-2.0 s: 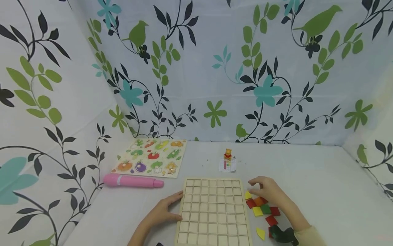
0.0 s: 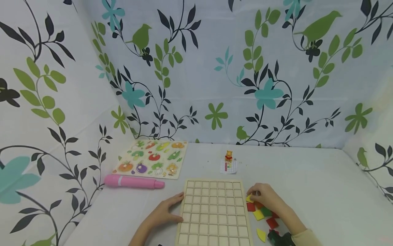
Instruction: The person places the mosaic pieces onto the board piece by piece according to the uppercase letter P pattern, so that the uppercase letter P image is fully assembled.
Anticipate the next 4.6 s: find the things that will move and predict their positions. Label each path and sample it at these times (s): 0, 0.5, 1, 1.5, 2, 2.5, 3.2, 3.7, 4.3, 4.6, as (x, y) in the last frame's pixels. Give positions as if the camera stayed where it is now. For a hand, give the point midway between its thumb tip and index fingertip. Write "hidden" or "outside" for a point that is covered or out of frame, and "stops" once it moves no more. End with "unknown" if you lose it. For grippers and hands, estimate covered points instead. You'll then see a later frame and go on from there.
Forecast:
yellow quarter-circle mosaic tile: (249, 199) (250, 198) (250, 199) (248, 195) (247, 190) (239, 185) (223, 187) (223, 190) stops
right hand: (244, 195) (247, 197) (245, 198) (242, 196) (243, 191) (236, 186) (221, 187) (219, 189) (217, 191) (218, 192)

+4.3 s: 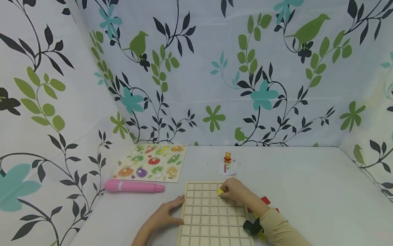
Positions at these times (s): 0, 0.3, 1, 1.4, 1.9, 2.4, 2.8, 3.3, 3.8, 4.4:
right hand: (217, 192) (217, 193) (218, 194) (218, 193) (230, 186) (246, 185) (249, 189) (251, 194) (253, 198) (252, 205)

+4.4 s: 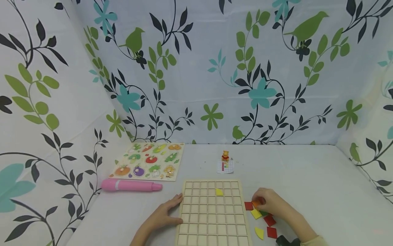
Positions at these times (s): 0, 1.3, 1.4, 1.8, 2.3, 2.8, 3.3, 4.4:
orange square mosaic tile: (257, 203) (256, 202) (256, 202) (256, 200) (254, 197) (248, 194) (242, 191) (220, 186)
right hand: (250, 204) (250, 204) (250, 203) (249, 201) (248, 198) (242, 195) (236, 191) (215, 187)

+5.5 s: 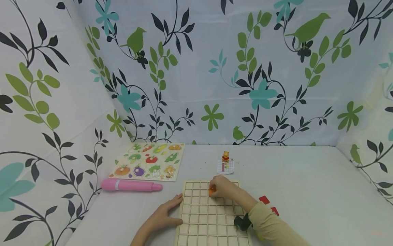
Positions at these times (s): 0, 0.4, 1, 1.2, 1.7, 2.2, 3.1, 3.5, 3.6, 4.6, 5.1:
red square mosaic tile: (249, 207) (249, 207) (249, 207) (249, 207) (249, 207) (249, 207) (249, 207) (249, 207) (249, 206) (249, 205) (242, 198)
right hand: (207, 192) (206, 193) (207, 191) (209, 183) (227, 179) (237, 192) (239, 203) (239, 206) (240, 207) (244, 206) (236, 199)

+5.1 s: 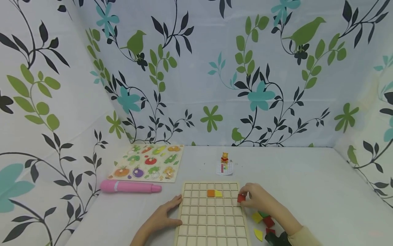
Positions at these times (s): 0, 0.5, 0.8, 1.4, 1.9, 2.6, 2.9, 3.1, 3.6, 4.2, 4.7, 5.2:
red square mosaic tile: (241, 198) (225, 187) (212, 186) (204, 191) stops
right hand: (235, 199) (220, 189) (207, 188) (200, 192) (199, 194) (199, 193) (199, 194) (199, 193) (200, 190) (206, 185) (220, 182) (240, 182)

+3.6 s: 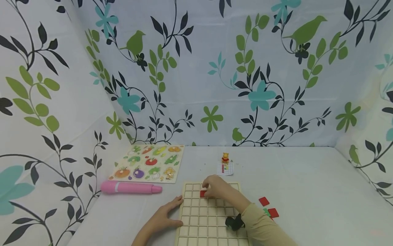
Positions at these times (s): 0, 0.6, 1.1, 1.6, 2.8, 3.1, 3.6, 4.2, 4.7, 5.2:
right hand: (200, 191) (206, 185) (221, 182) (241, 182) (257, 197) (259, 200) stops

